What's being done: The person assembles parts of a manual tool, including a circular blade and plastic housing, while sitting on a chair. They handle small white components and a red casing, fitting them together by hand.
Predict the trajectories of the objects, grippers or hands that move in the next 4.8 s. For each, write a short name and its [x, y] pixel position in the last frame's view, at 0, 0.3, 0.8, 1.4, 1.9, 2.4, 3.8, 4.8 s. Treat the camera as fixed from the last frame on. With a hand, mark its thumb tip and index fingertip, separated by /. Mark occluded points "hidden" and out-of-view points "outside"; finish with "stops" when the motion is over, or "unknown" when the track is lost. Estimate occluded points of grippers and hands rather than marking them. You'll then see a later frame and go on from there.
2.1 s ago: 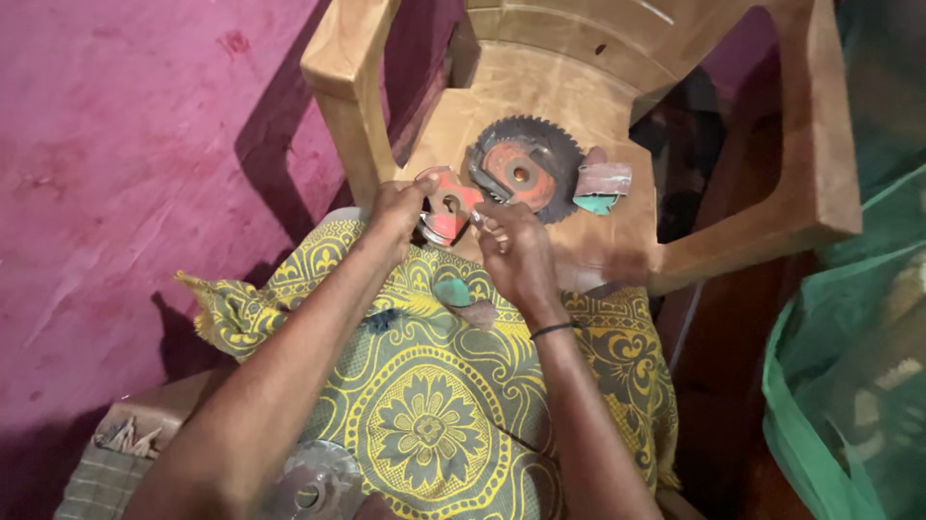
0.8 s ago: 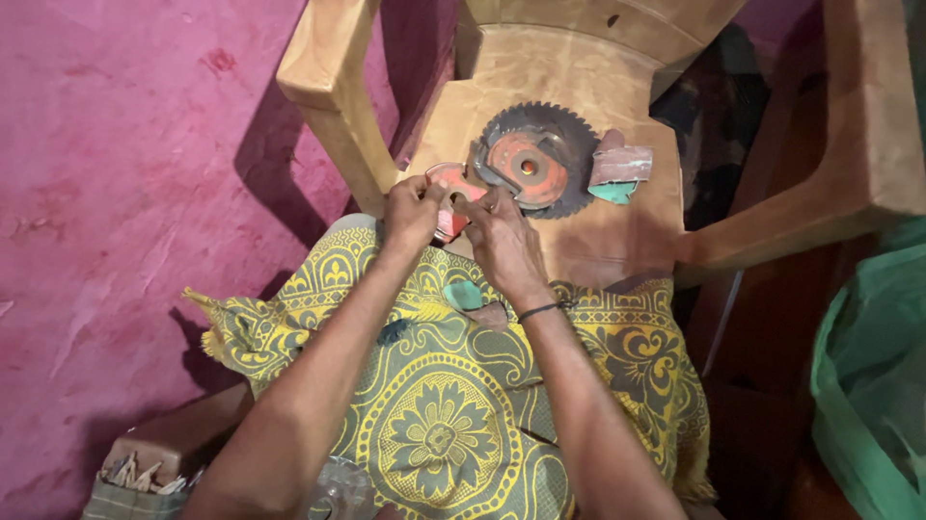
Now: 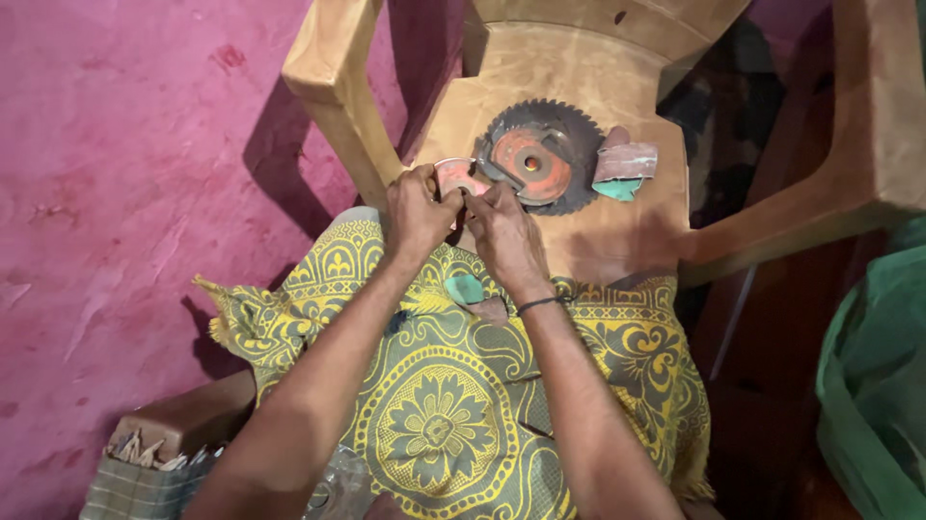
small red cutter head: [460, 194] [459, 190] [457, 191] [460, 190] [459, 190] [462, 190] [455, 202] [404, 289]
large round orange cutter head: [531, 163] [531, 163] [531, 163] [531, 163] [531, 163] [531, 163] [525, 162] [479, 246]
left hand: [456, 192]/[437, 188] [456, 190]/[438, 176] [453, 189]/[439, 178] [452, 191]/[438, 181] [452, 192]/[439, 183] [457, 190]/[446, 178] [454, 192]/[438, 179] [422, 245]/[430, 211]
right hand: [474, 223]/[467, 203] [476, 225]/[464, 209] [474, 226]/[462, 206] [476, 226]/[466, 206] [475, 225]/[466, 205] [479, 220]/[462, 200] [513, 177]/[540, 153] [542, 238]/[443, 224]

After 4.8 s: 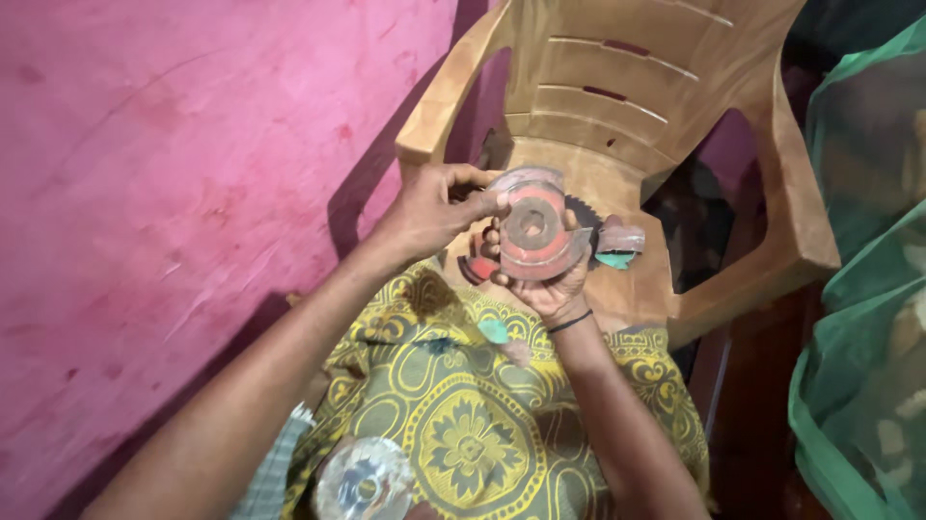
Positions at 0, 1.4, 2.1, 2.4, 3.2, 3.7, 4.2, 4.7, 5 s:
large round orange cutter head: [532, 224] [332, 407] [330, 405] [253, 383] [242, 426] [246, 434] [241, 439] [229, 438] [219, 445]
left hand: [504, 202]/[503, 190] [266, 378]/[292, 385] [258, 375]/[290, 379] [153, 380]/[219, 310] [204, 411]/[231, 345] [206, 431]/[237, 354] [167, 441]/[233, 354] [147, 454]/[223, 339] [112, 448]/[207, 357]
right hand: [580, 213]/[506, 209] [395, 420]/[375, 415] [386, 426]/[372, 417] [316, 446]/[314, 384] [299, 482]/[280, 433] [308, 481]/[291, 434] [310, 486]/[286, 445] [299, 495]/[285, 446] [283, 509]/[277, 451]

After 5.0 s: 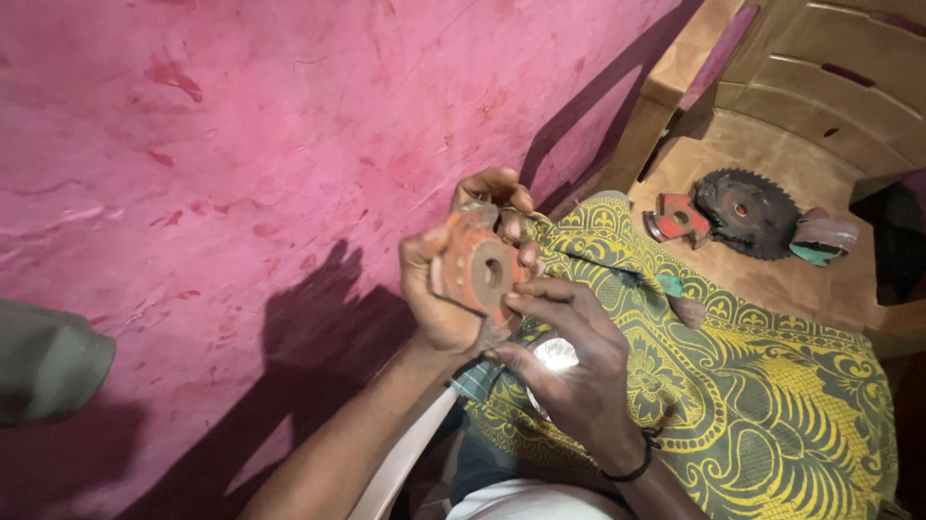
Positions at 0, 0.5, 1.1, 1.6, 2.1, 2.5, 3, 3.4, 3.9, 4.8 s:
large round orange cutter head: [486, 270] [487, 279] [496, 292] [496, 295] [506, 292] [502, 318] [492, 312] [489, 309] [493, 302] [486, 305]
dark brown sandpaper square: hidden hidden hidden hidden hidden hidden hidden [602, 426] [609, 417] [621, 401]
left hand: [434, 230]/[504, 191] [421, 225]/[515, 179] [443, 230]/[548, 191] [454, 227]/[566, 194] [464, 217]/[551, 191] [486, 223]/[515, 209] [490, 238]/[508, 230] [484, 240]/[501, 226] [499, 236]/[511, 224] [492, 243]/[503, 232]
right hand: [495, 353]/[514, 299] [529, 322]/[527, 320] [529, 336]/[526, 324] [530, 338]/[524, 325] [549, 326]/[532, 310] [551, 337]/[532, 328] [550, 316]/[541, 322] [629, 342]/[632, 356] [602, 430]/[628, 413] [640, 384]/[636, 390]

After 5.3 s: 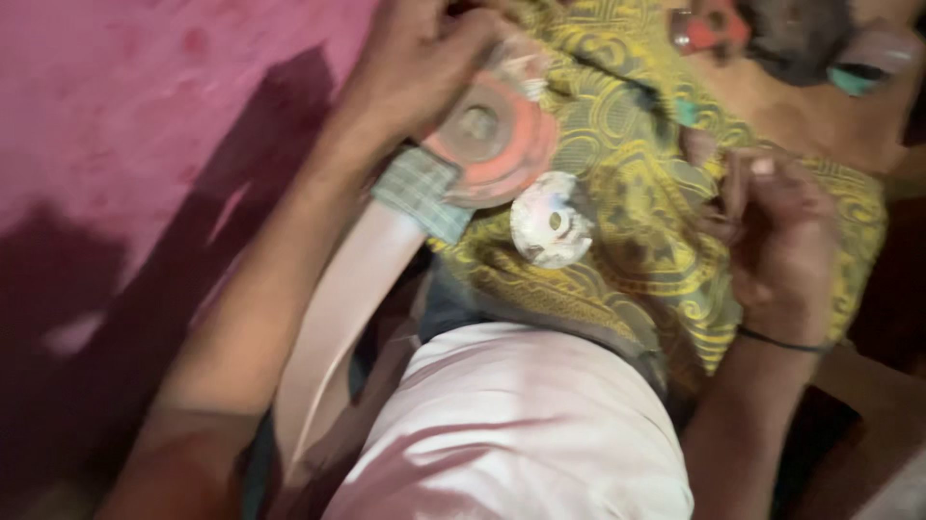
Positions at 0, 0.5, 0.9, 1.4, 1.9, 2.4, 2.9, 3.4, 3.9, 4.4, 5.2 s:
large round orange cutter head: [479, 126] [477, 126] [477, 122] [479, 121] [476, 124] [430, 64] stops
green-backed brown sandpaper strip: [734, 195] [668, 213] [652, 198] [631, 177] [606, 154] [616, 134] [623, 140] [627, 128] [630, 152] [617, 175] [611, 186]
dark brown sandpaper square: [734, 202] [668, 220] [652, 230] [633, 242] [614, 253] stops
left hand: [503, 23]/[515, 22] [493, 20]/[509, 7] [497, 19]/[511, 1] [498, 14]/outside outside [624, 100]/[637, 64] [633, 145]/[662, 92] [625, 140]/[649, 93] [643, 123]/[629, 117] [626, 141]/[618, 130] [621, 149]/[627, 138]
right hand: [745, 160]/[727, 158] [682, 202]/[672, 189] [533, 243]/[584, 157] [542, 221]/[564, 159] [621, 145]/[608, 139] [631, 143]/[631, 102] [640, 149]/[627, 124] [620, 167]/[625, 127] [638, 156]/[657, 119] [632, 172]/[647, 139] [634, 169]/[633, 154]

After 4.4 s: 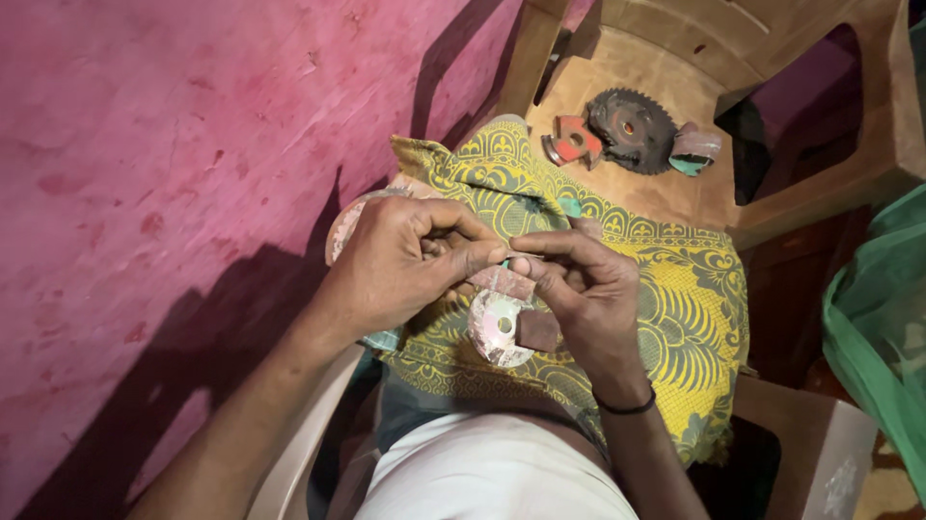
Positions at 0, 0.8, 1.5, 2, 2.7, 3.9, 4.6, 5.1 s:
green-backed brown sandpaper strip: [503, 274] [501, 284] [486, 272] [492, 274] stops
left hand: [495, 253]/[490, 245] [494, 259]/[496, 251] [476, 250]/[479, 238] [479, 258]/[480, 245] [491, 267]/[494, 250] [486, 267]/[486, 260] [477, 264]/[478, 256] [487, 265]/[492, 251]
right hand: [517, 268]/[520, 244] [516, 267]/[514, 256] [497, 256]/[505, 243] [502, 256]/[498, 248] [508, 262]/[501, 251] [499, 274]/[510, 265] [504, 268]/[494, 255] [504, 269]/[506, 252]

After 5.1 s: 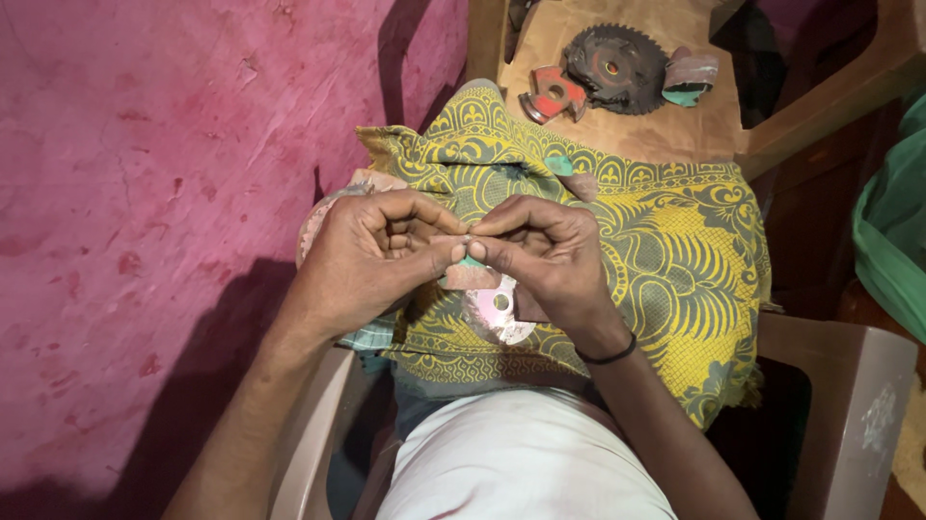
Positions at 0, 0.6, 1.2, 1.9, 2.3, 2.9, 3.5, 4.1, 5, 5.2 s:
large round orange cutter head: [313, 227] [313, 227] [313, 227] [313, 227] [313, 227] [313, 227] [313, 227] [374, 264] [355, 250] [353, 251]
green-backed brown sandpaper strip: [467, 266] [466, 268] [468, 262] [469, 259] [470, 245] [473, 240] [472, 227] [513, 209] [471, 240] [451, 250]
left hand: [458, 251]/[462, 235] [457, 250]/[462, 235] [458, 254]/[462, 233] [461, 256]/[465, 233] [459, 245]/[464, 226] [462, 246]/[467, 228] [459, 238]/[456, 210] [394, 343]/[393, 212] [407, 244]/[329, 212] [393, 232]/[318, 220]
right hand: [480, 250]/[478, 233] [481, 251]/[477, 232] [488, 251]/[481, 233] [490, 251]/[484, 231] [489, 246]/[481, 227] [492, 249]/[485, 227] [487, 229]/[477, 211] [536, 207]/[516, 191] [475, 232]/[466, 221] [457, 238]/[447, 230]

